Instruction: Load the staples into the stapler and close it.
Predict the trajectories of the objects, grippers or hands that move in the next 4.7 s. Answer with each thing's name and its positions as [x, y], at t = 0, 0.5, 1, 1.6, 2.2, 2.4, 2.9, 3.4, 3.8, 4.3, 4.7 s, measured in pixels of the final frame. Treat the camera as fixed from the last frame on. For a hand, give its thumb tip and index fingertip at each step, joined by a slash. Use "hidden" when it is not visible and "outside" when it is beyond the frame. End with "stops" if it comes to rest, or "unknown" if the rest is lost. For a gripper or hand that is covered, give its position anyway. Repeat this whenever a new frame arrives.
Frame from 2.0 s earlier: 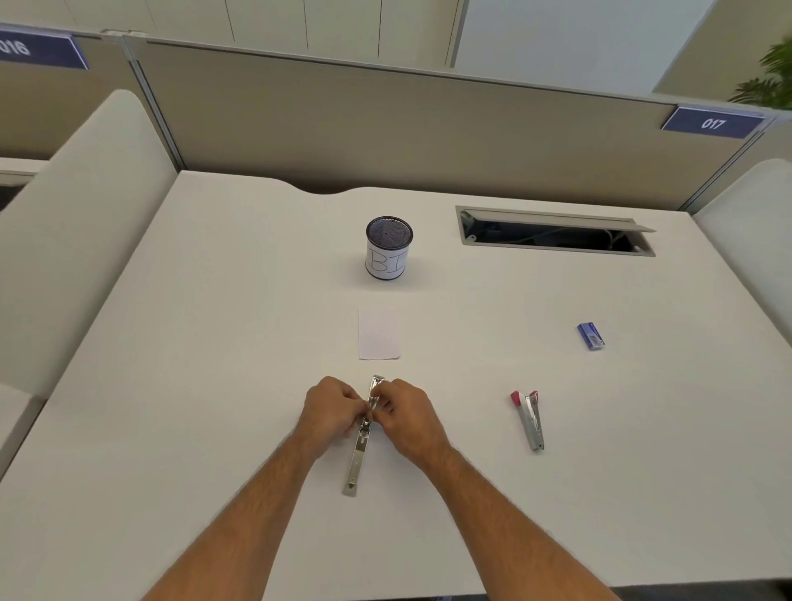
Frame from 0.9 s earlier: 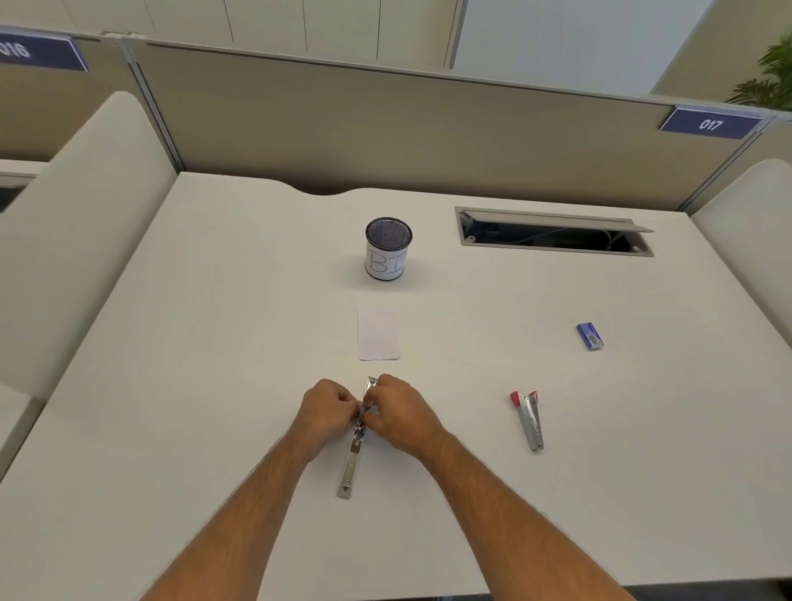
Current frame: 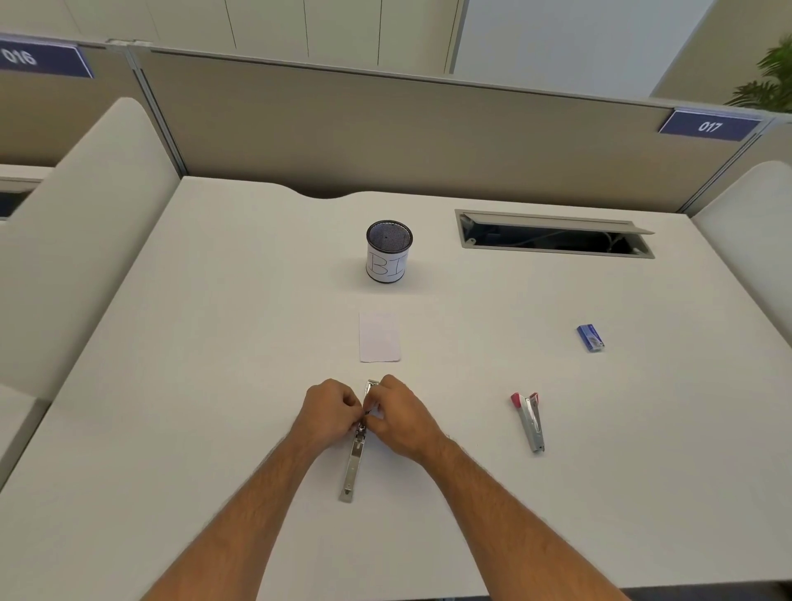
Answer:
left hand: [349, 416]/[358, 422] [354, 416]/[361, 418] [354, 404]/[357, 407] [361, 398]/[362, 406] [351, 403]/[362, 402] [347, 402]/[357, 399] [360, 447]/[345, 430] [364, 438]/[349, 434] [364, 438]/[351, 435] [359, 434]/[352, 433] [366, 434]/[352, 433]
right hand: [368, 412]/[368, 408] [366, 413]/[364, 409] [361, 405]/[362, 395] [365, 402]/[367, 394] [362, 398]/[360, 391] [364, 400]/[364, 395] [366, 414]/[365, 410] stops

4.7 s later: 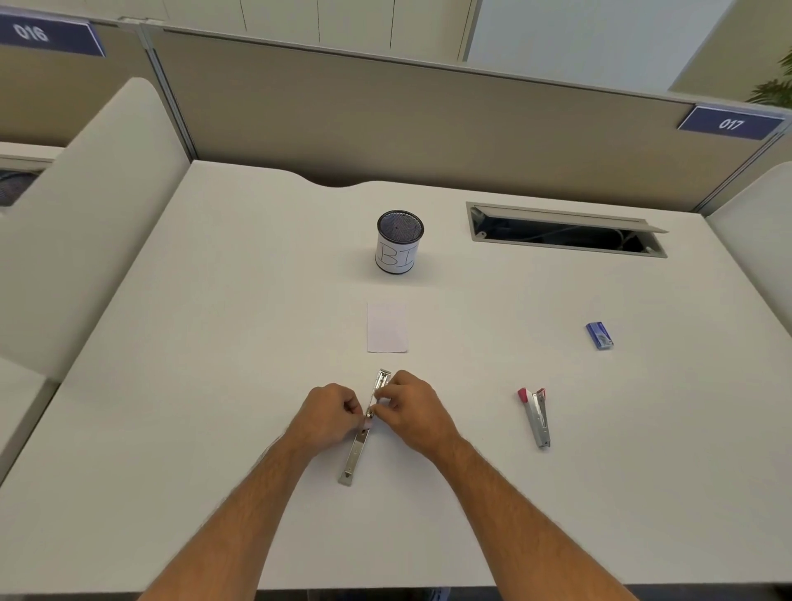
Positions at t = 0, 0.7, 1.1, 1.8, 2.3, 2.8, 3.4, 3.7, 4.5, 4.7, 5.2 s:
right hand: [376, 404]/[375, 398] [376, 403]/[374, 396] [374, 404]/[371, 395] [377, 399]/[375, 393] [376, 400]/[374, 392] [383, 411]/[373, 408] [385, 394]/[378, 391] [387, 386]/[383, 381] [382, 386]/[384, 400] [385, 394]/[384, 399] [389, 420]/[387, 389]

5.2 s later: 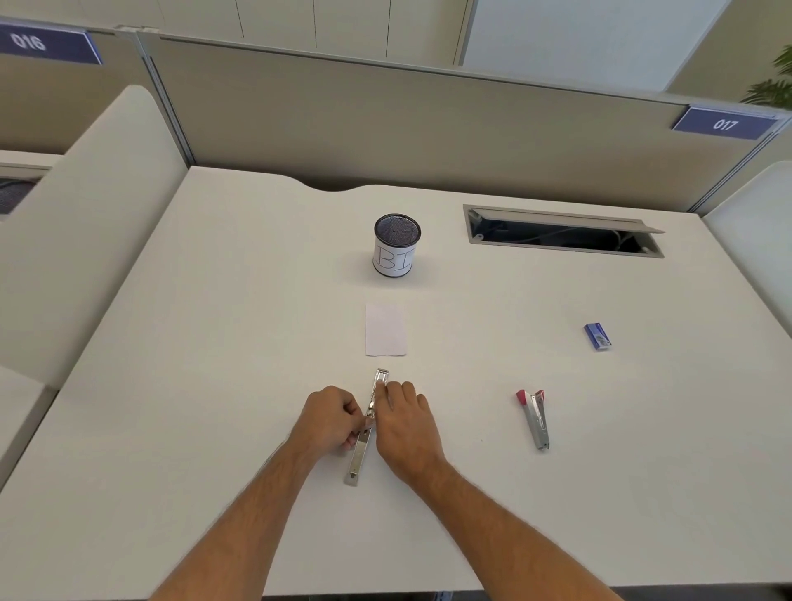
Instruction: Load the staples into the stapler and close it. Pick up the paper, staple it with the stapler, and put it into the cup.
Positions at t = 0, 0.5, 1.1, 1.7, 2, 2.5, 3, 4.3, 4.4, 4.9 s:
silver stapler: [368, 426] [370, 414] [410, 378] [403, 375] [396, 379] [397, 380] [406, 397] [380, 406] stops
left hand: [361, 425]/[354, 430] [373, 414]/[358, 421] [385, 407]/[379, 395] [392, 394]/[401, 337] [387, 391]/[388, 364] [390, 392]/[389, 369] [361, 385]/[384, 357] [381, 341]/[376, 324] [382, 339]/[377, 312] [381, 339]/[375, 324]
right hand: [388, 423]/[385, 393] [404, 398]/[397, 405] [408, 368]/[402, 371] [421, 367]/[404, 354] [413, 374]/[393, 370] [416, 375]/[399, 371] [400, 404]/[412, 406] [393, 368]/[410, 381] [394, 367]/[408, 380] [402, 369]/[414, 381]

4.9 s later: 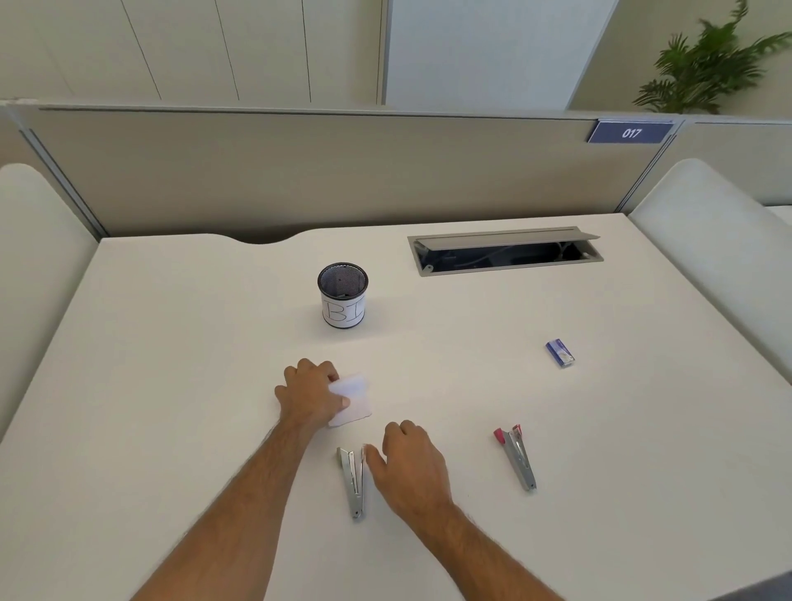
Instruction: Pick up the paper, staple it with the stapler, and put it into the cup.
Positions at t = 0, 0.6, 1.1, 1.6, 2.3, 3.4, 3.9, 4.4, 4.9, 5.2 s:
silver stapler: [354, 481] [354, 481] [354, 481] [354, 481] [354, 481] [354, 481] [354, 481] [354, 481] [348, 472] [351, 454]
small white paper: [348, 400] [366, 395] [405, 381] [410, 381] [419, 381] [413, 365] [404, 370] [377, 391] [311, 392] [308, 394]
left hand: [344, 400]/[335, 385] [371, 410]/[339, 355] [391, 412]/[394, 396] [386, 377]/[392, 379] [398, 379]/[404, 362] [406, 378]/[413, 387] [408, 389]/[396, 411] [368, 390]/[370, 383] [302, 397]/[305, 397] [298, 400]/[301, 401]
right hand: [370, 438]/[386, 447] [380, 387]/[386, 391] [415, 388]/[414, 391] [434, 357]/[416, 374] [436, 375]/[435, 368] [419, 383]/[426, 368] [436, 377]/[430, 361] [406, 379]/[397, 362] [330, 469]/[364, 452] [349, 450]/[358, 448]

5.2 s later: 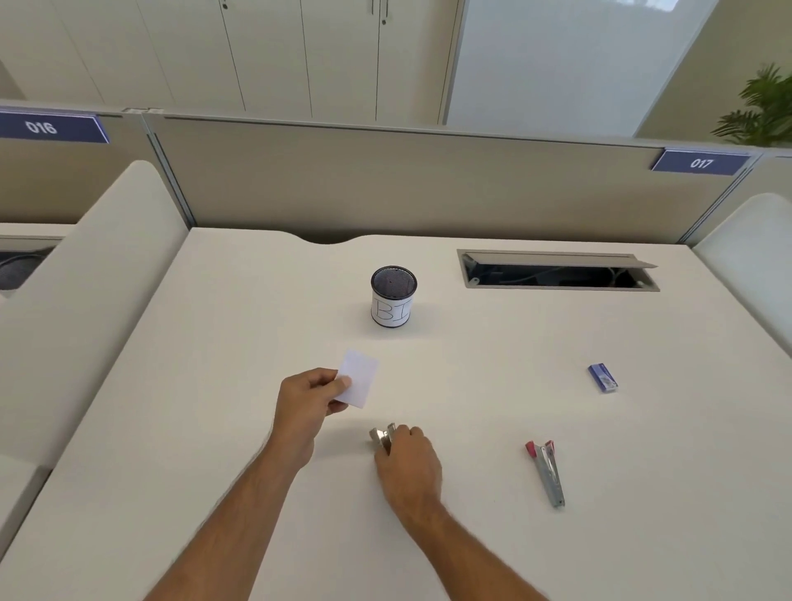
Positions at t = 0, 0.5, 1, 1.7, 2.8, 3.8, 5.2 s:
silver stapler: [385, 442] [401, 402] [402, 407] [409, 416] [402, 435] [387, 469] [386, 480]
small white paper: [355, 378] [366, 376] [384, 387] [394, 396] [377, 384] [372, 390] [487, 372]
left hand: [346, 382]/[348, 383] [353, 377]/[357, 380] [372, 385]/[378, 389] [392, 385]/[396, 403] [365, 389]/[368, 394] [360, 395]/[363, 399] [464, 375]/[461, 368]
right hand: [384, 436]/[393, 437] [397, 393]/[393, 388] [396, 399]/[388, 406] [399, 405]/[399, 416] [396, 428]/[407, 438] [383, 434]/[404, 447] [489, 371]/[488, 360]

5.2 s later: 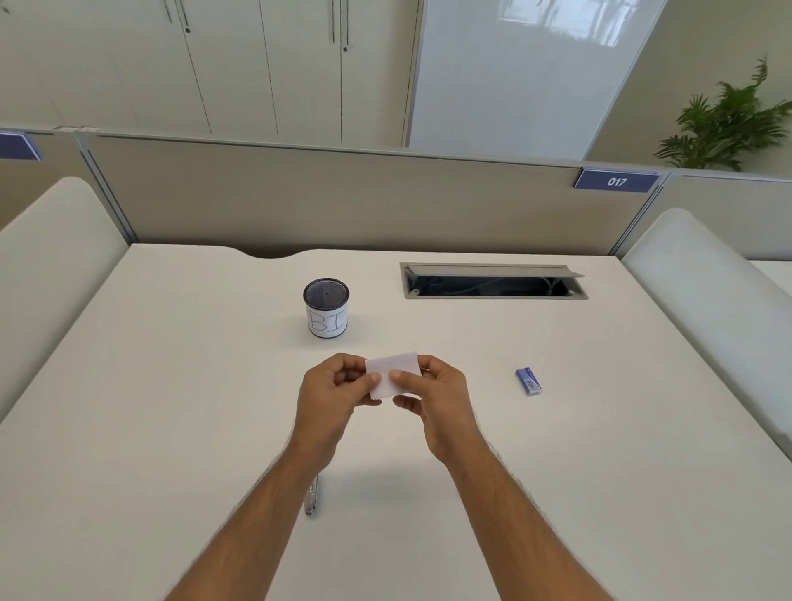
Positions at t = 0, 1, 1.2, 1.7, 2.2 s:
small white paper: [394, 375] [401, 363] [400, 366] [365, 347] [329, 279]
left hand: [372, 379]/[370, 372] [381, 374]/[386, 368] [378, 368]/[383, 379] [324, 345]/[328, 351] [285, 310]/[292, 311]
right hand: [393, 374]/[395, 364] [422, 371]/[407, 358] [415, 358]/[410, 360] [382, 348]/[382, 347] [350, 282]/[344, 277]

